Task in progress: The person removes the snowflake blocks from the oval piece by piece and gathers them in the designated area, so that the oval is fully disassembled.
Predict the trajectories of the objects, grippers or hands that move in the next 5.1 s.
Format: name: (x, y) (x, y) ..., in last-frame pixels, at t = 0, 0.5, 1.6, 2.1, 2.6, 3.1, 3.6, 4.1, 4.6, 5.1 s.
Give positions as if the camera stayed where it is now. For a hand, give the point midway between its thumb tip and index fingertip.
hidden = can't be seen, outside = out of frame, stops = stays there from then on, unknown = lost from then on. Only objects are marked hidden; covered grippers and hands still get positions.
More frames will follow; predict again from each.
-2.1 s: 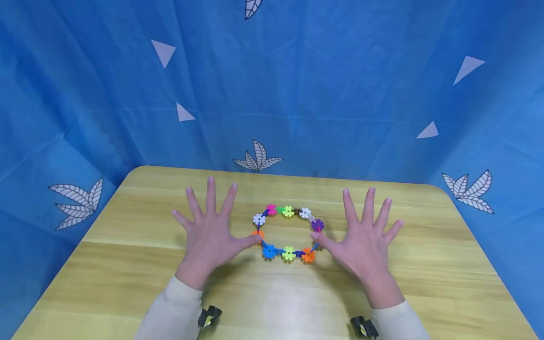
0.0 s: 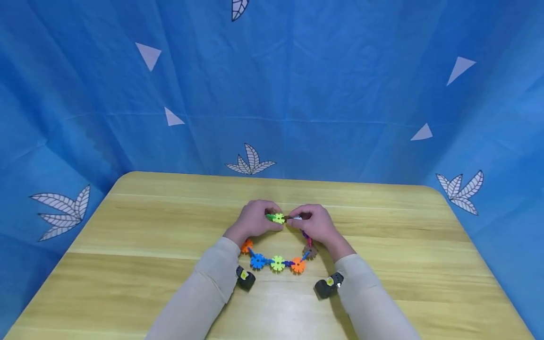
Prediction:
brown snowflake block: (287, 218) (287, 220) (288, 220) (288, 220) (285, 218) (284, 217) (285, 218) (286, 216) (259, 201) (247, 207)
left hand: (284, 220) (284, 221) (279, 222) (284, 222) (285, 220) (287, 221) (286, 222) (286, 220) (260, 207) (247, 211)

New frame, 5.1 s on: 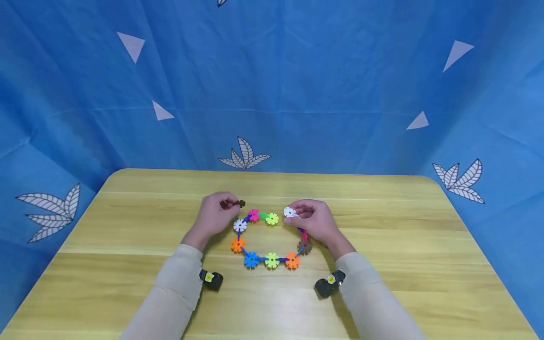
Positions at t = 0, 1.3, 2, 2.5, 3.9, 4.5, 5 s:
brown snowflake block: (241, 203) (224, 209) stops
purple snowflake block: (301, 230) hidden (305, 214) stops
left hand: (241, 207) (229, 209) (225, 209) (231, 203) (287, 212) stops

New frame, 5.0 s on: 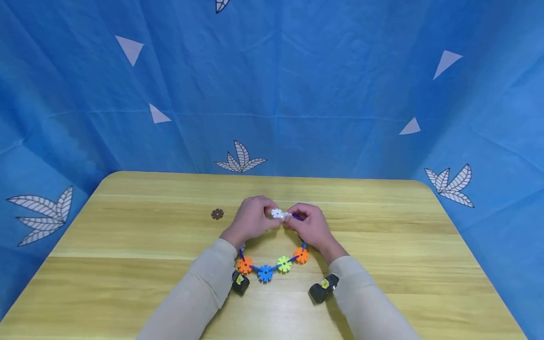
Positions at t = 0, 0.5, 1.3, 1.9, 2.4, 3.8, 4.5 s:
white snowflake block: (277, 213) (270, 207) (234, 199) (231, 206) (233, 210) stops
left hand: (282, 218) (273, 209) (241, 200) (237, 208) (239, 211) (250, 204) (275, 215)

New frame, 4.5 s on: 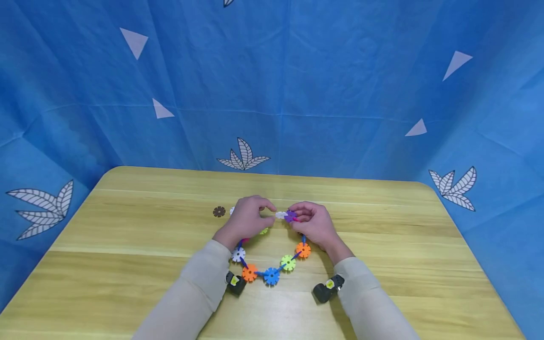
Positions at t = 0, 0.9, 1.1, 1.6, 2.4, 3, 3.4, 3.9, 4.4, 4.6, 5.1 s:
white snowflake block: (281, 215) (282, 215) (281, 215) (255, 203) (223, 205) (207, 209) (204, 212) stops
left hand: (278, 214) (282, 215) (281, 215) (257, 207) (227, 208) (212, 212) (207, 213) (205, 209) (204, 206) (207, 205) (219, 201)

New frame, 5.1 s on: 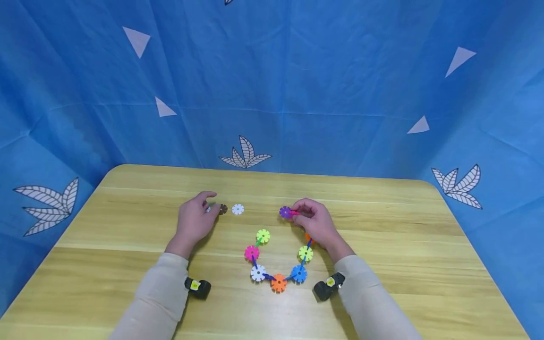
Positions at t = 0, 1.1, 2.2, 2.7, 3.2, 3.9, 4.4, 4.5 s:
purple snowflake block: (286, 212) (283, 211) (282, 214) (281, 214) (238, 197) (212, 194) (197, 198) (194, 199)
left hand: (221, 198) (273, 207) (289, 216) (287, 217) (245, 199) (219, 195) (204, 199) (202, 199)

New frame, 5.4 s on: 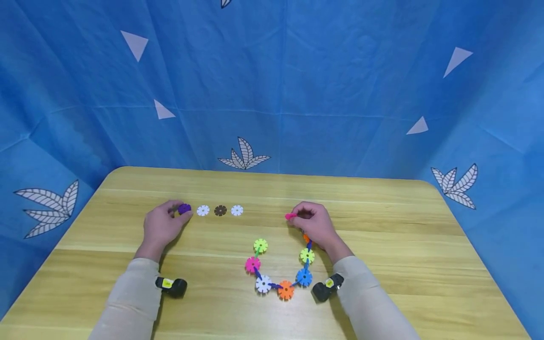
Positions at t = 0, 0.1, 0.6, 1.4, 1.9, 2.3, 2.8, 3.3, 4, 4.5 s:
left hand: (190, 207) (189, 207) (189, 206) (206, 198) (235, 196) (265, 205) (284, 216) stops

